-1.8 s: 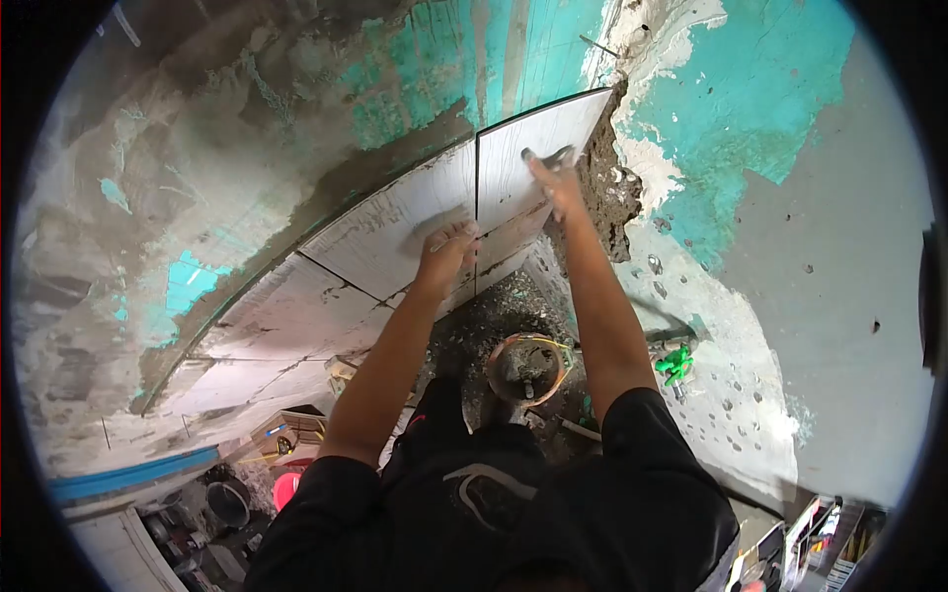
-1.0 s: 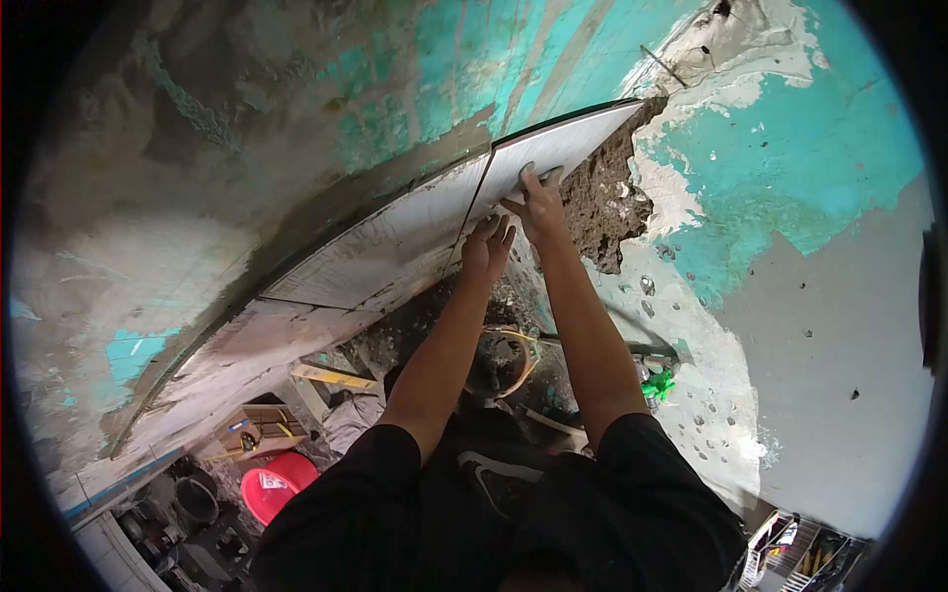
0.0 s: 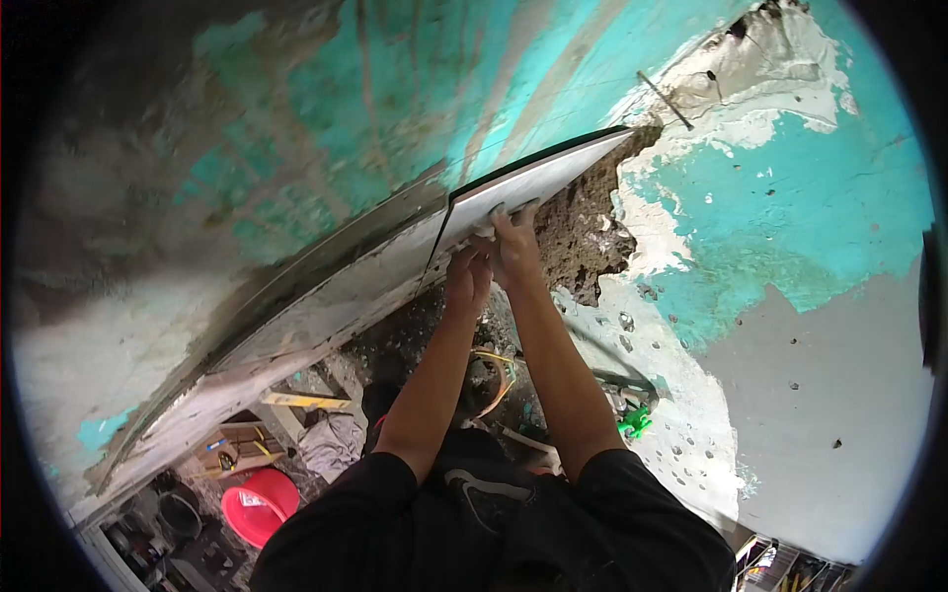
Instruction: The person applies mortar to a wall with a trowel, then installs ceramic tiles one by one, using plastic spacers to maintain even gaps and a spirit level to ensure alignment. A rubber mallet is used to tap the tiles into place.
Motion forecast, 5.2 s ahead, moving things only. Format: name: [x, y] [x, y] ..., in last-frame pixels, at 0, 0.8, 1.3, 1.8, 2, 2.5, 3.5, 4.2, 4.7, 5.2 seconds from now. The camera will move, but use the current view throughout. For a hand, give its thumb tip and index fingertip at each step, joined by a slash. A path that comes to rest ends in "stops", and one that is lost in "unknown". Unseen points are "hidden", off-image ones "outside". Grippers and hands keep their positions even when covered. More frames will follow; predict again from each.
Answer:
white ceramic tile: [521, 186] [519, 188] [516, 192] [500, 204] [484, 200] [475, 175] [464, 188] [457, 170] [484, 225] [485, 226]
left hand: [474, 245]/[472, 228] [465, 239]/[465, 221] [472, 239]/[469, 218] [464, 239]/[469, 223] [456, 240]/[473, 233] [466, 240]/[478, 228] [465, 241]/[472, 229] [466, 240]/[481, 247] [572, 217]/[566, 207] [557, 202]/[538, 206]
right hand: [495, 211]/[525, 194] [497, 212]/[526, 188] [497, 209]/[530, 192] [566, 207]/[576, 194] [596, 218]/[617, 205] [555, 248]/[584, 235] [575, 244]/[593, 225] [532, 252]/[538, 244] [471, 255]/[466, 255] [438, 271]/[438, 270]

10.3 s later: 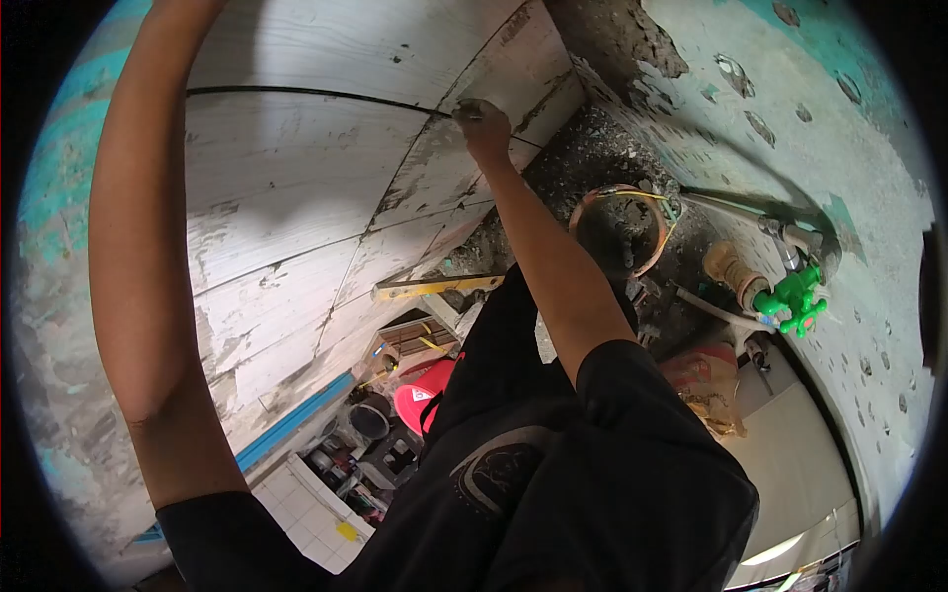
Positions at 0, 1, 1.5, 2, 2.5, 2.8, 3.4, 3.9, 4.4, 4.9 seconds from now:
white ceramic tile: [363, 41] [348, 40] [371, 36] [397, 31] outside [472, 4] outside [319, 1] outside outside
right hand: [455, 114]/[461, 108] [423, 123]/[431, 123] unknown

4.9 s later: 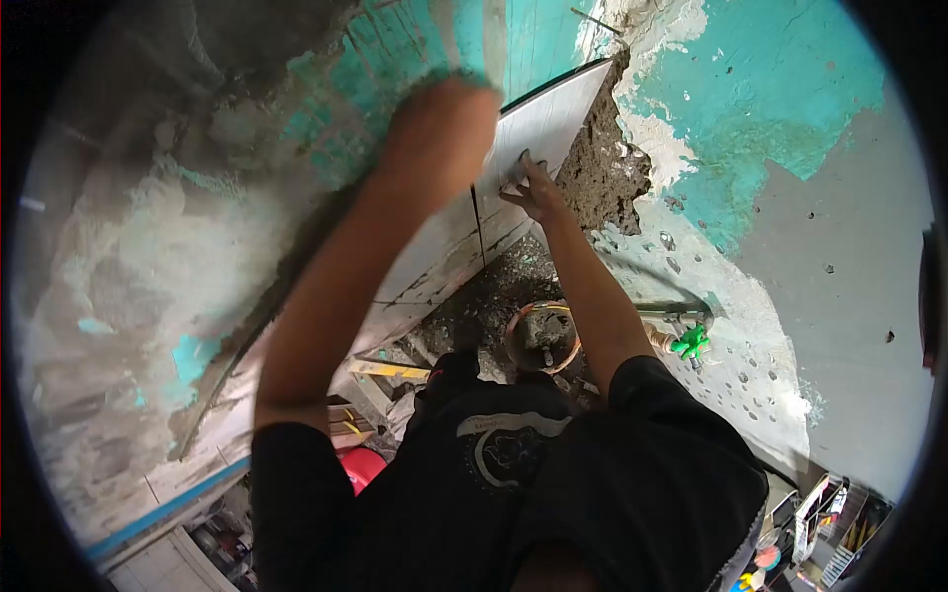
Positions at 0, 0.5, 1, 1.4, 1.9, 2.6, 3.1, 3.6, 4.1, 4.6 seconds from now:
white ceramic tile: [536, 148] [529, 138] [521, 136] [518, 142] [516, 137] [505, 145] [504, 140] [502, 141] [509, 143] [520, 140]
left hand: [478, 126]/[478, 116] [506, 102]/[500, 105] [504, 116]/[496, 109] [506, 117]/[500, 103] [515, 108]/[509, 93] [526, 108]/[514, 96] stops
right hand: [524, 155]/[532, 161] [534, 141]/[524, 155] [527, 142]/[516, 152] [531, 144]/[524, 158] [536, 143]/[544, 165] [553, 169]/[553, 170] [546, 175]/[546, 176] [542, 172]/[546, 173] [551, 172]/[552, 175] [563, 163]/[567, 171]

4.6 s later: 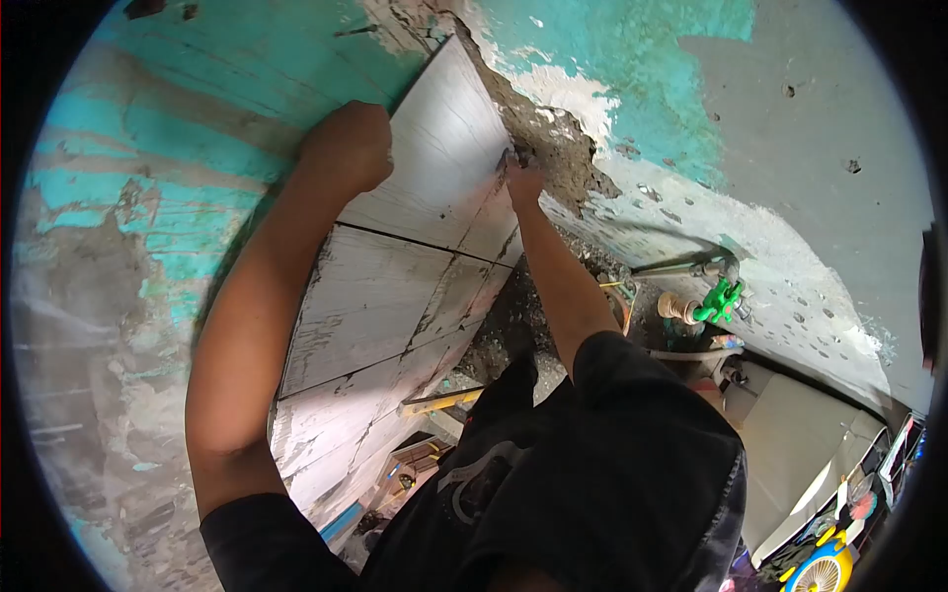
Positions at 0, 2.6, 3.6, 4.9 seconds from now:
white ceramic tile: [437, 160] [453, 230] stops
left hand: [370, 156]/[363, 149] [418, 365]/[418, 361] [423, 380]/[423, 377] [429, 387]/[427, 384]
right hand: [508, 153]/[520, 157] [585, 321]/[595, 317] [466, 286]/[467, 269] [619, 367]/[626, 367]

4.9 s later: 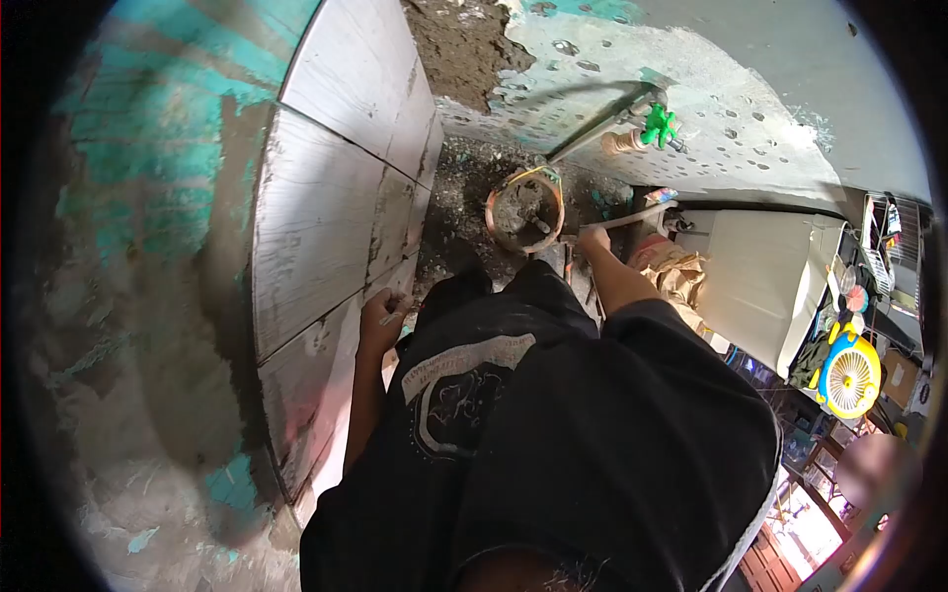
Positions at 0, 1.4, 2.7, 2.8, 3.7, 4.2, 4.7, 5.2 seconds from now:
mortar trowel: [539, 228] [538, 233] [566, 254] [563, 235] [516, 213] [509, 221] [523, 211] [508, 157]
left hand: [410, 300]/[405, 301] [504, 246]/[508, 251] [504, 242]/[509, 248] [501, 238]/[501, 243] [495, 240]/[495, 243] [496, 236]/[495, 242] [483, 242]/[482, 245] [416, 216]/[424, 211]
right hand: [577, 231]/[583, 230] [546, 255]/[552, 240] [570, 268]/[571, 267] [570, 251]/[572, 245] [521, 218]/[523, 218] [517, 229]/[515, 230] [542, 222]/[534, 218] [551, 171]/[523, 168]

